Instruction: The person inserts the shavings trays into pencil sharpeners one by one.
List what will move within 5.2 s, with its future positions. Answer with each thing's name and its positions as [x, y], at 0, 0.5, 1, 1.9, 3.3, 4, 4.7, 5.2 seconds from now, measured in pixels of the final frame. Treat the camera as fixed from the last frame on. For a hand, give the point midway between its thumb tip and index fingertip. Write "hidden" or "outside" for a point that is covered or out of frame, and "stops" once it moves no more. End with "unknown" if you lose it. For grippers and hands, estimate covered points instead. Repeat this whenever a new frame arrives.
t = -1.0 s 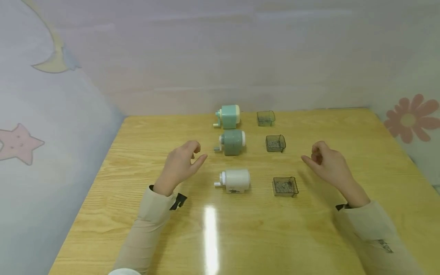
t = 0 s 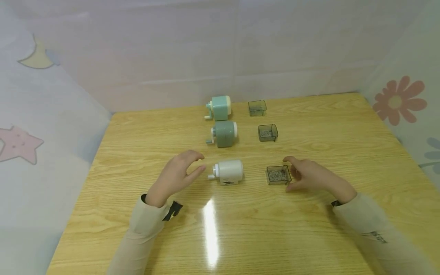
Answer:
clear gray shavings tray: [278, 175] [278, 175] [278, 175] [275, 175] [266, 174] [261, 173] [258, 173] [254, 173]
left hand: [209, 164] [218, 165] [226, 170] stops
right hand: [290, 176] [289, 178] [289, 179] [286, 177] [277, 176] [272, 176] [268, 174] [265, 175]

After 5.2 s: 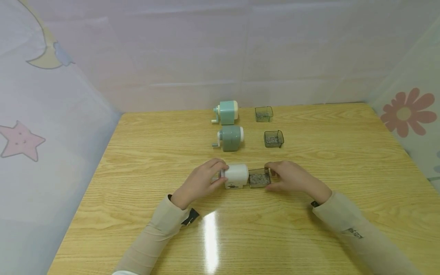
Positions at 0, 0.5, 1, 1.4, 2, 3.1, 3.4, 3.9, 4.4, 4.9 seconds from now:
right hand: [270, 180] [267, 180] [265, 179] [263, 179] [261, 180] [261, 179] [261, 179] [259, 180] stops

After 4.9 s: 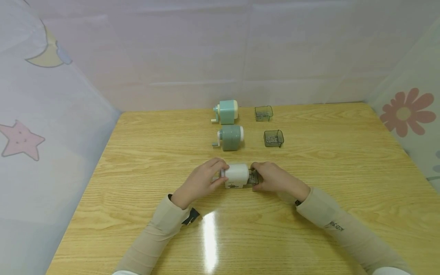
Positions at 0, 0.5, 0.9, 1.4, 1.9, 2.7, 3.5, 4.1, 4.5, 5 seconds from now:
right hand: [256, 181] [257, 181] [256, 180] [253, 182] [253, 182] [252, 183] [249, 183] [248, 182] [247, 182] [244, 181]

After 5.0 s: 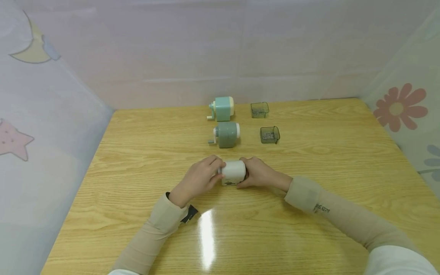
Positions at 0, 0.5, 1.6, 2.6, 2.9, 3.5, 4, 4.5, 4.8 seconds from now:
left hand: [229, 172] [230, 170] [213, 159] [214, 161] [213, 161] [212, 159] [213, 152] [215, 135] [222, 129]
right hand: [241, 179] [242, 179] [270, 166] [283, 142] [283, 137] [280, 135] stops

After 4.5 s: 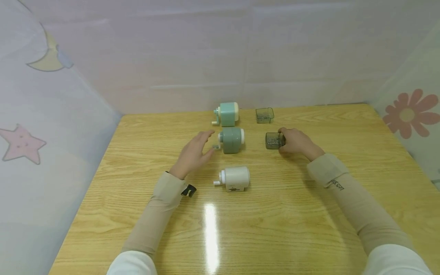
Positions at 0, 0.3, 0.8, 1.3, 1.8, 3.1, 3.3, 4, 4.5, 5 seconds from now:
clear dark green shavings tray: [275, 141] [275, 140] [277, 140] [275, 141] [273, 142] [267, 142] [265, 141] [257, 143] [255, 143] [253, 143]
left hand: [219, 140] [226, 134] [232, 134] stops
right hand: [284, 140] [285, 140] [286, 140] [285, 141] [283, 141] [276, 141] [273, 141] [267, 142] [264, 143] [261, 143]

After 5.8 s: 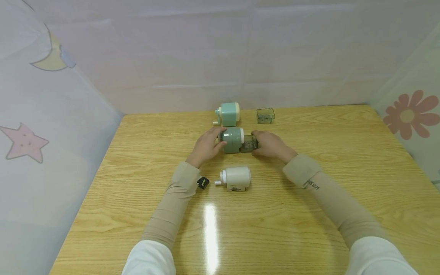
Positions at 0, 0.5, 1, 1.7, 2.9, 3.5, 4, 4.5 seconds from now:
right hand: [257, 142] [255, 142] [253, 142] [250, 142] [246, 143] stops

